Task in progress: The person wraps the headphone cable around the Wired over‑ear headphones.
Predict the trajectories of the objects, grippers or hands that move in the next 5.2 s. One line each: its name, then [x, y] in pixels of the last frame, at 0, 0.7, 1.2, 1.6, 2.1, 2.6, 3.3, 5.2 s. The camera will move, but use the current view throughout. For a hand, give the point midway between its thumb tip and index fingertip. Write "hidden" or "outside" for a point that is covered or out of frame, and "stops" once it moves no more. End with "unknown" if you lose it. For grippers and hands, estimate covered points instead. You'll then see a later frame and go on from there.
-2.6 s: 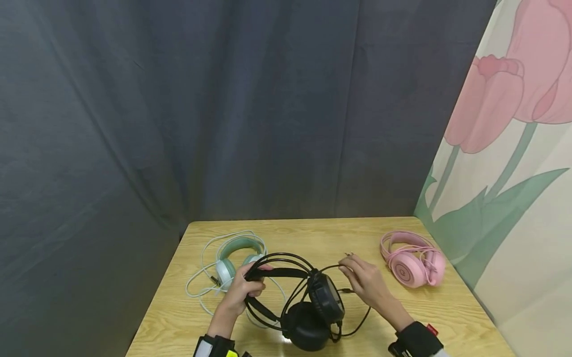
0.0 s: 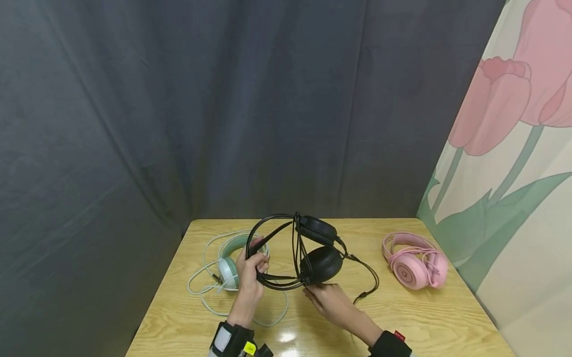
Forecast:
black over-ear headphones: [299, 252] [287, 254] [282, 259] [291, 267] [296, 278] [297, 287] [301, 297] [305, 276]
left hand: [272, 248] [266, 249] [264, 254] [274, 257] [282, 265] [283, 271] [290, 280] [272, 260]
right hand: [312, 294] [312, 292] [327, 285] [327, 280] [337, 276] [335, 281] [337, 275] [337, 272]

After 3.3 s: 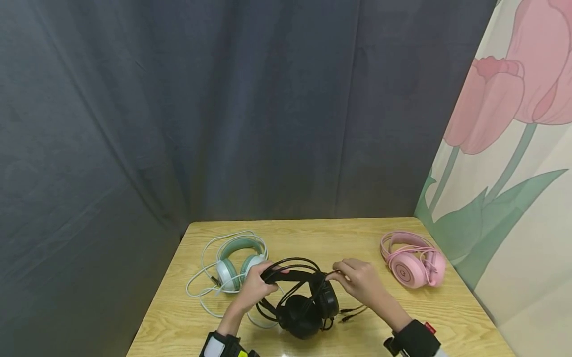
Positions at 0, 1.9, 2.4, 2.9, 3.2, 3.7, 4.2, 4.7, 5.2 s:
black over-ear headphones: [300, 297] [304, 277] [311, 273] [306, 253] [301, 252] [290, 256] [287, 261] [295, 271] [296, 270]
left hand: [289, 280] [271, 261] [277, 259] [274, 247] [273, 248] [268, 252] [269, 255] [279, 260] [279, 259]

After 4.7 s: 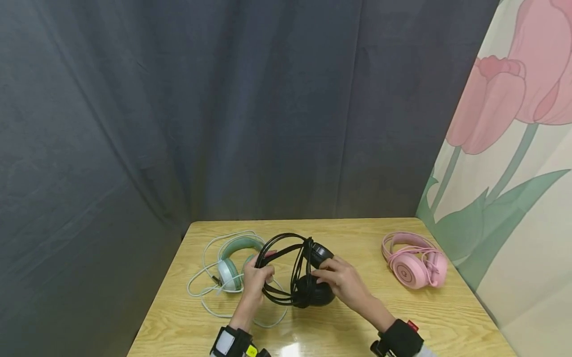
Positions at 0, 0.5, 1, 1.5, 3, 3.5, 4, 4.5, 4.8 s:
black over-ear headphones: [297, 272] [298, 270] [297, 270] [297, 272] [343, 253] stops
left hand: [280, 260] [280, 259] [280, 261] [278, 262] [240, 273] [234, 276] [228, 279] stops
right hand: [320, 277] [318, 275] [313, 279] [317, 299] [339, 262] [335, 252] [290, 266] [251, 271] [257, 273]

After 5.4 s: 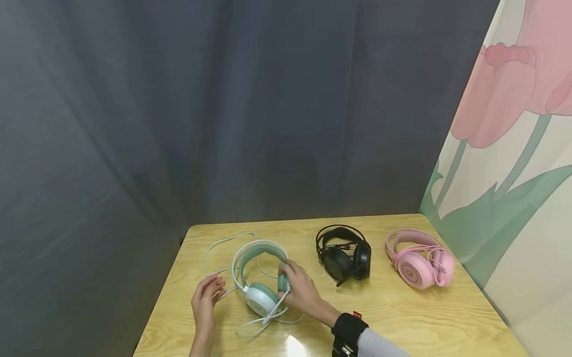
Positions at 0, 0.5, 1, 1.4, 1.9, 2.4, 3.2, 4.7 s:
mint green over-ear headphones: [263, 280] [287, 288] [300, 296] [301, 305] [299, 306] [288, 288] [275, 271] [284, 285]
left hand: [222, 278] [245, 271] [267, 272] [275, 277] [277, 289] [263, 274] [248, 268] [263, 276]
right hand: [287, 283] [317, 289] [333, 296] [335, 303] [331, 302] [335, 286] [331, 297] [324, 291]

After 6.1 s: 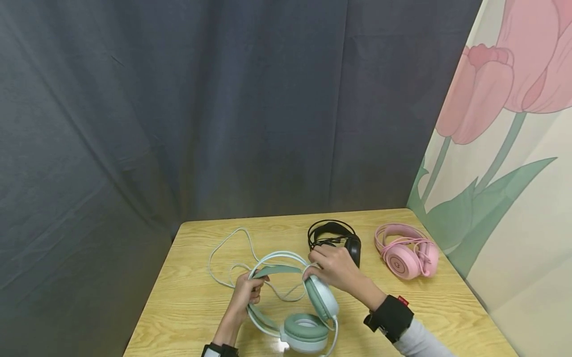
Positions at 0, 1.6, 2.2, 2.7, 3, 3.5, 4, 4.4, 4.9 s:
mint green over-ear headphones: [294, 301] [290, 277] [288, 253] [280, 252] [275, 254] [268, 256] [261, 260] [261, 261] [268, 267]
left hand: [272, 281] [261, 257] [254, 246] [248, 249] [246, 252] [240, 257] [235, 258] [237, 259] [246, 262]

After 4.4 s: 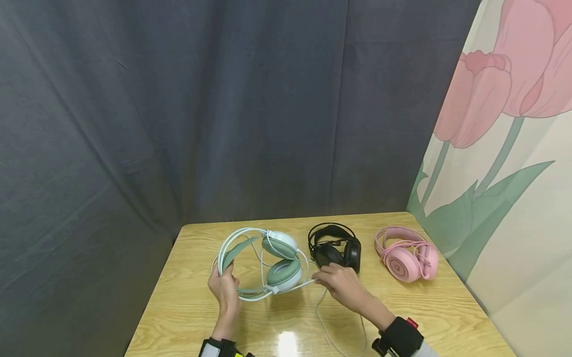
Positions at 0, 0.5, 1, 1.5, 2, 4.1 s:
mint green over-ear headphones: [263, 264] [269, 270] [286, 286] [288, 293] [288, 300] [291, 263]
left hand: [239, 262] [248, 265] [265, 271] [269, 275] [262, 281] [260, 255]
right hand: [321, 281] [324, 276] [314, 280] [317, 273] [327, 267] [297, 278]

